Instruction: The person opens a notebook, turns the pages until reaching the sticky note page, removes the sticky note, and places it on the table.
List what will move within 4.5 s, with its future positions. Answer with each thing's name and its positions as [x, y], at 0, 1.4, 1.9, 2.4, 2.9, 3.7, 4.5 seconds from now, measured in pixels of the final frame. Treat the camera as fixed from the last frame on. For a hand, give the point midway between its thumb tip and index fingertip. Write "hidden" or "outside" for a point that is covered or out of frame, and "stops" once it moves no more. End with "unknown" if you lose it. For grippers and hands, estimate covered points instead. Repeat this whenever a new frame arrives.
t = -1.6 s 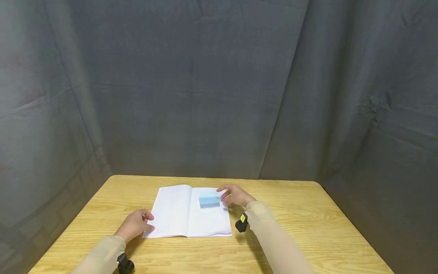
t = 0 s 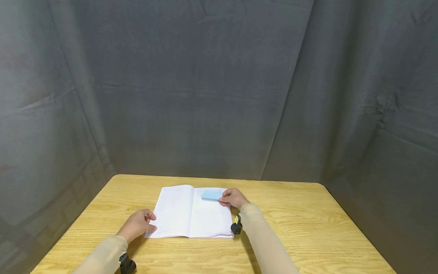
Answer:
light blue sticky note: [212, 196] [212, 197] [233, 189] [248, 197] [245, 202] [245, 207] [245, 212]
right hand: [222, 202] [223, 202] [244, 196] [260, 204] [258, 210] [256, 212] [255, 215]

